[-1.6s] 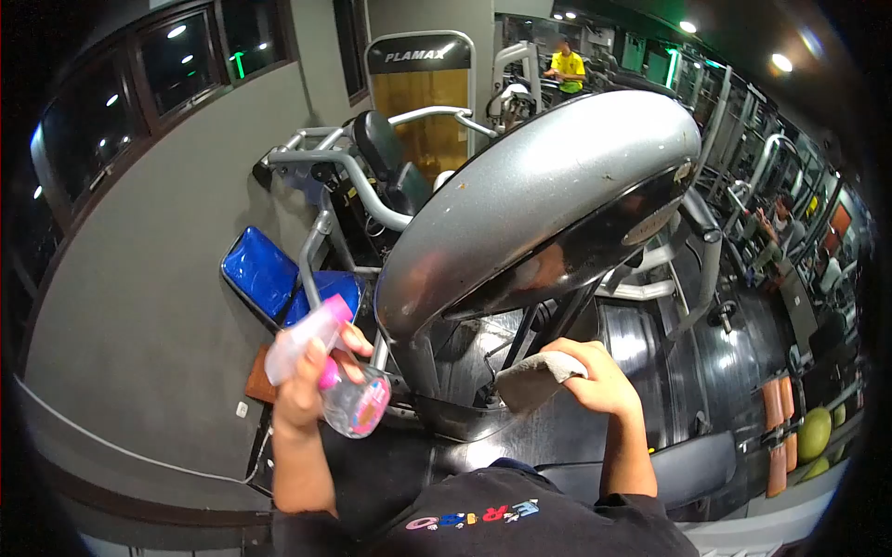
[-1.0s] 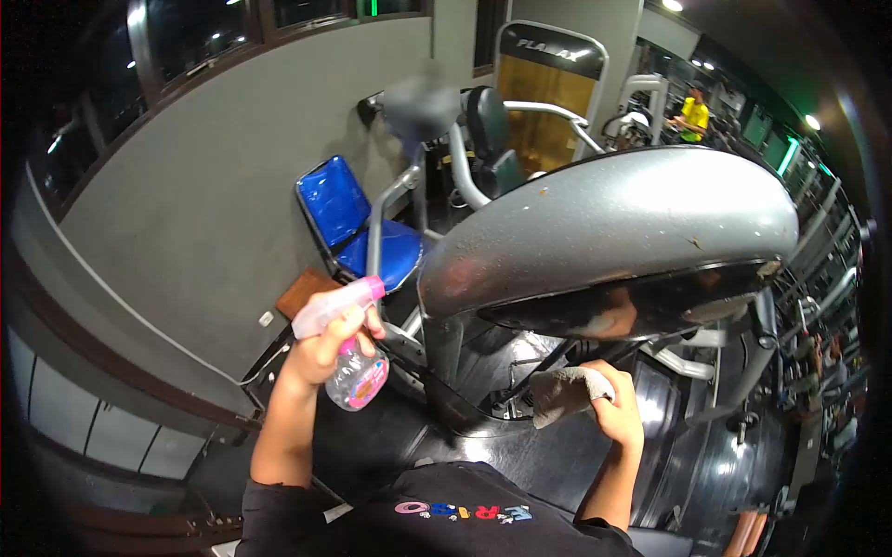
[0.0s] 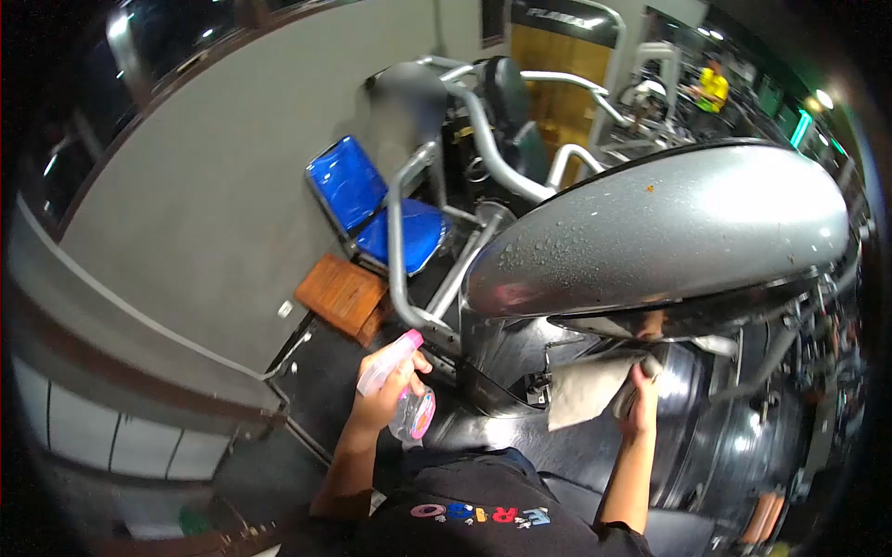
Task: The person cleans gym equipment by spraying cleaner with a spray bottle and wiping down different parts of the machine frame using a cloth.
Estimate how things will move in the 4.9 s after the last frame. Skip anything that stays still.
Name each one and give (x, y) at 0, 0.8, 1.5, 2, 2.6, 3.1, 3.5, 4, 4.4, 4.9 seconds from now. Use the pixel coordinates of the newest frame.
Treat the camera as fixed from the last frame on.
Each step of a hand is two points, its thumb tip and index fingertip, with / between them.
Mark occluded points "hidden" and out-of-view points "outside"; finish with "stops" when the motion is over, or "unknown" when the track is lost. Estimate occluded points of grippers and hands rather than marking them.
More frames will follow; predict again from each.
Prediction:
clear spray bottle with pink nozzle: (403, 391) (364, 359) (331, 364) (339, 386) (481, 441) (491, 425) (436, 399) (414, 370) (409, 374) (399, 407)
beige cleaning cloth: (591, 389) (689, 166) (641, 151) (498, 402) (526, 439) (540, 432) (498, 400) (483, 360) (478, 386) (455, 425)
left hand: (406, 361)/(419, 364) (376, 334)/(391, 339) (332, 337)/(351, 342) (340, 365)/(359, 366) (504, 460)/(504, 444) (513, 426)/(523, 418) (444, 387)/(464, 378) (425, 356)/(447, 346) (414, 356)/(447, 351) (403, 402)/(442, 403)
right hand: (634, 365)/(632, 349) (642, 251)/(644, 184) (639, 236)/(627, 181) (500, 407)/(498, 374) (516, 443)/(527, 433) (533, 439)/(538, 425) (520, 400)/(527, 392) (510, 372)/(527, 368) (502, 405)/(508, 396) (473, 416)/(476, 407)

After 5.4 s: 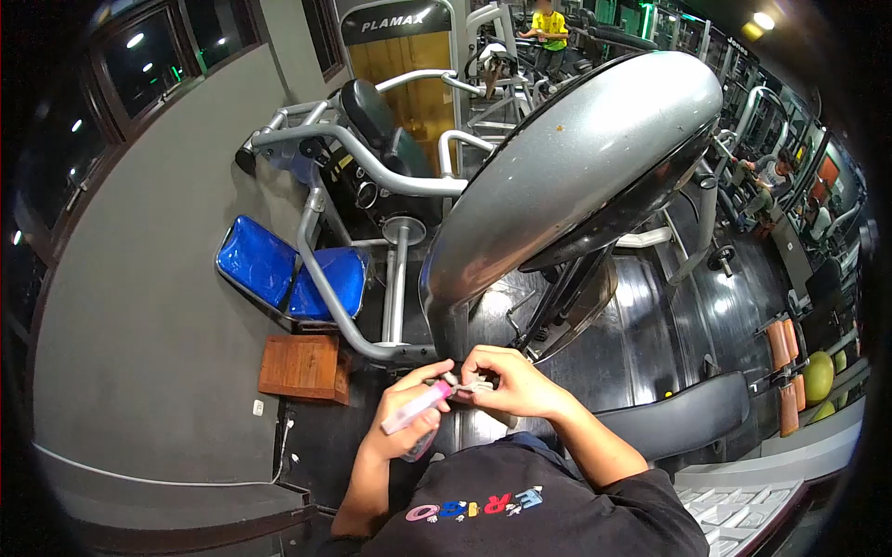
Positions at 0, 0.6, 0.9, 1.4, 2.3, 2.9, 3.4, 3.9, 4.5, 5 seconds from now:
clear spray bottle with pink nozzle: (417, 418) (409, 412) (406, 388) (414, 378) (403, 402) (357, 397) (332, 389) (332, 383) (339, 392) (309, 414)
beige cleaning cloth: (471, 393) (437, 428) (466, 390) (513, 391) (540, 371) (458, 323) (508, 337) (512, 201) (460, 256) (366, 267)
left hand: (438, 415)/(444, 408) (426, 419)/(428, 407) (431, 391)/(433, 376) (416, 344)/(426, 331) (391, 375)/(409, 376) (364, 380)/(377, 382) (339, 378)/(353, 371) (342, 376)/(355, 376) (350, 388)/(360, 389) (316, 404)/(328, 406)
right hand: (466, 398)/(470, 381) (432, 435)/(427, 405) (467, 389)/(462, 379) (531, 377)/(520, 360) (558, 374)/(550, 358) (490, 313)/(478, 298) (519, 364)/(539, 340) (486, 256)/(443, 197) (420, 289)/(418, 260) (394, 278)/(377, 249)

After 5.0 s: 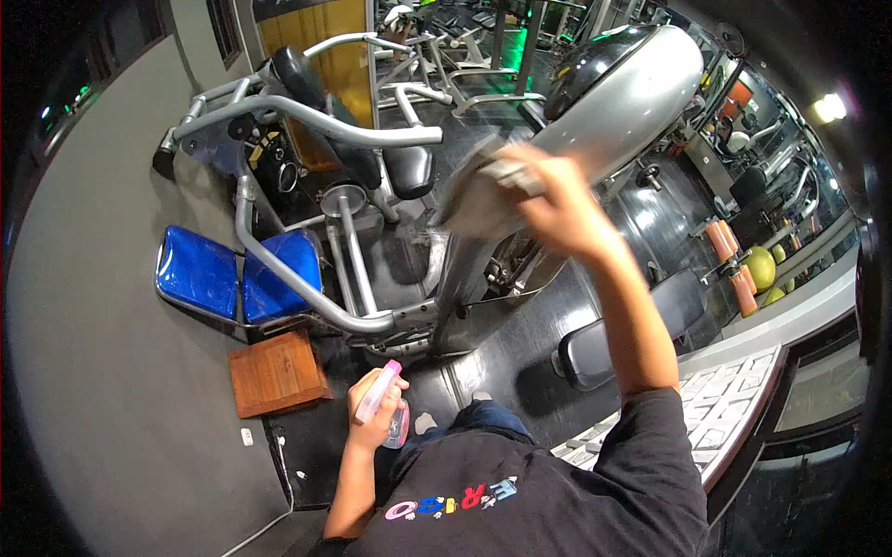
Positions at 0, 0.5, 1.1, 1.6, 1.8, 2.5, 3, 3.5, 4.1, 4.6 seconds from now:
clear spray bottle with pink nozzle: (387, 404) (402, 388) (408, 384) (454, 365) (474, 356) (511, 325) (485, 351) (420, 342) (393, 321) (380, 342)
beige cleaning cloth: (485, 189) (469, 250) (554, 261) (535, 241) (557, 221) (560, 286) (528, 283) (522, 292) (528, 358) (517, 319)
left hand: (397, 387)/(402, 385) (419, 375)/(419, 372) (416, 365)/(421, 365) (464, 344)/(464, 345) (483, 335)/(479, 335) (517, 306)/(509, 304) (491, 329)/(487, 327) (431, 322)/(433, 307) (407, 302)/(418, 295) (385, 316)/(393, 317)
right hand: (525, 195)/(502, 167) (478, 269)/(468, 250) (576, 257)/(561, 247) (547, 243)/(537, 234) (540, 231)/(540, 216) (575, 279)/(562, 273) (544, 275)/(531, 271) (538, 288)/(531, 281) (543, 362)/(542, 353) (536, 318)/(531, 310)

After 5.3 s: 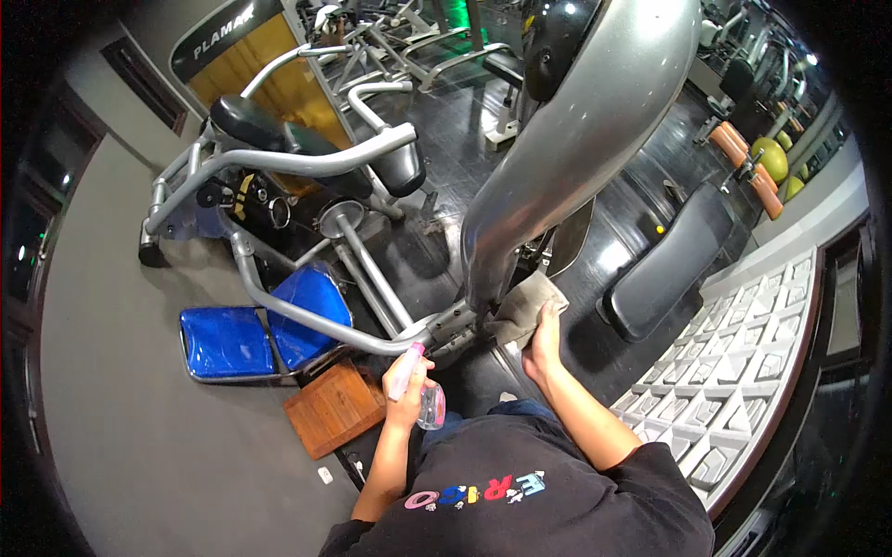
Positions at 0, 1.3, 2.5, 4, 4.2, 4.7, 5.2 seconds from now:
clear spray bottle with pink nozzle: (420, 387) (338, 360) (343, 385) (359, 312) (351, 311) (343, 285) (334, 286)
beige cleaning cloth: (525, 309) (480, 210) (544, 211) (594, 304) (670, 214) (431, 254) (489, 173)
left hand: (419, 364)/(427, 361) (349, 351)/(359, 350) (348, 371)/(362, 367) (359, 286)/(384, 290) (362, 293)/(383, 294) (354, 290)/(358, 293) (344, 290)/(348, 291)
right hand: (550, 300)/(534, 290) (460, 251)/(454, 226) (555, 254)/(551, 228) (629, 313)/(629, 295) (649, 240)/(681, 198) (418, 273)/(423, 266) (458, 195)/(455, 172)

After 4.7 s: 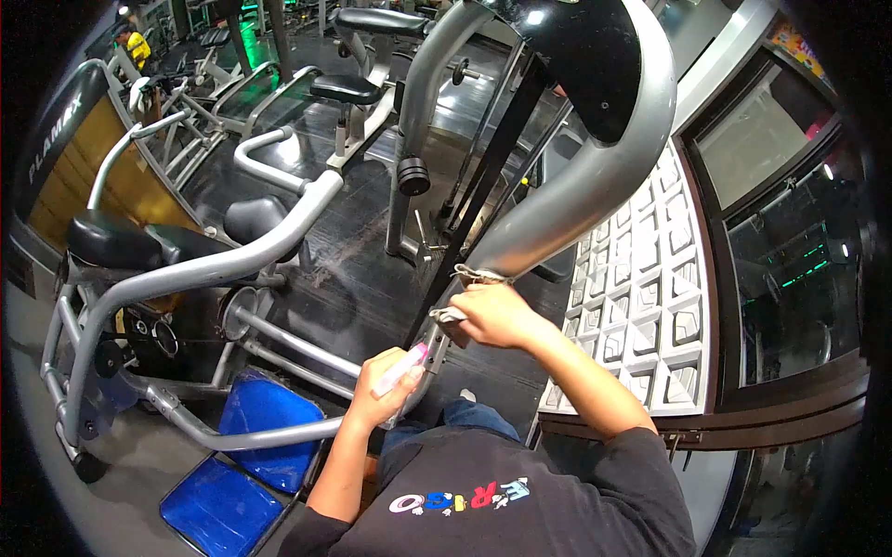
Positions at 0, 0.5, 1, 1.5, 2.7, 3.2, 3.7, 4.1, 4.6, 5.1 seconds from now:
clear spray bottle with pink nozzle: (399, 376) (377, 383) (363, 400) (408, 378) (357, 431) (405, 389) (436, 391) (468, 392) (508, 375) (566, 316)
beige cleaning cloth: (467, 295) (552, 202) (422, 347) (494, 350) (437, 314) (495, 365) (507, 363) (496, 352) (530, 324) (541, 274)
left hand: (422, 372)/(417, 373) (398, 380)/(394, 379) (380, 388)/(384, 385) (410, 344)/(418, 339) (355, 399)/(362, 393) (421, 359)/(424, 354) (445, 362)/(444, 365) (469, 363)/(464, 363) (515, 350)/(508, 345) (580, 300)/(561, 307)
right hand: (465, 319)/(464, 310) (514, 229)/(502, 208) (439, 343)/(435, 335) (505, 348)/(502, 340) (429, 335)/(429, 334) (509, 356)/(502, 353) (516, 344)/(505, 344) (502, 329)/(490, 335) (539, 307)/(528, 305) (548, 262)/(536, 259)

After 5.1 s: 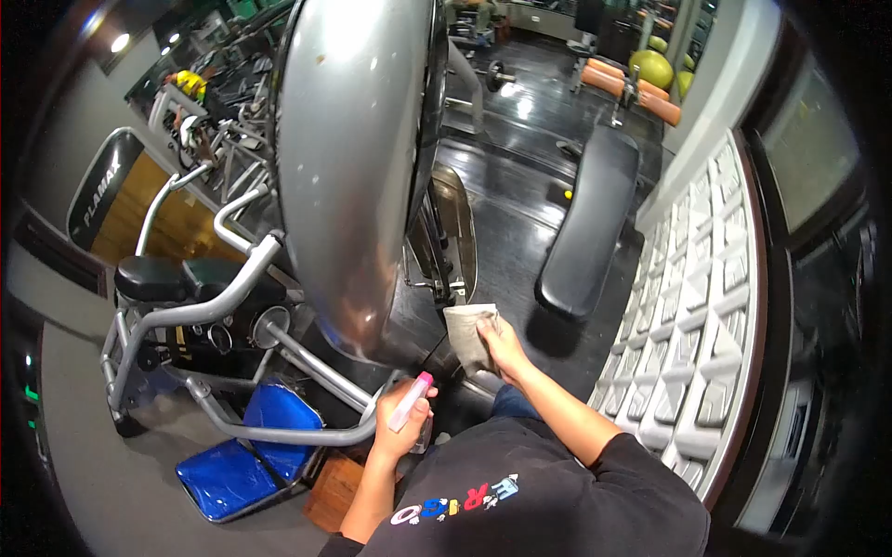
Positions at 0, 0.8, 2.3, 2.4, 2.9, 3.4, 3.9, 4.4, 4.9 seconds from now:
clear spray bottle with pink nozzle: (414, 409) (451, 302) (439, 391) (438, 390) (451, 351) (465, 308) (469, 282) (485, 214) (465, 146)
beige cleaning cloth: (471, 337) (484, 273) (426, 206) (425, 208) (420, 252) (427, 186) (462, 175) (490, 183) (489, 172)
left hand: (425, 397)/(430, 394) (417, 283)/(429, 281) (430, 370)/(437, 365) (428, 369)/(435, 364) (436, 332)/(440, 328) (455, 290)/(455, 294) (460, 263)/(459, 269) (465, 193)/(455, 194) (430, 127)/(436, 134)
right hand: (480, 323)/(473, 317) (490, 261)/(479, 258) (396, 162)/(388, 185) (397, 166)/(389, 190) (403, 245)/(404, 252) (424, 187)/(410, 180) (480, 150)/(447, 157) (496, 164)/(481, 171) (497, 152)/(481, 159)

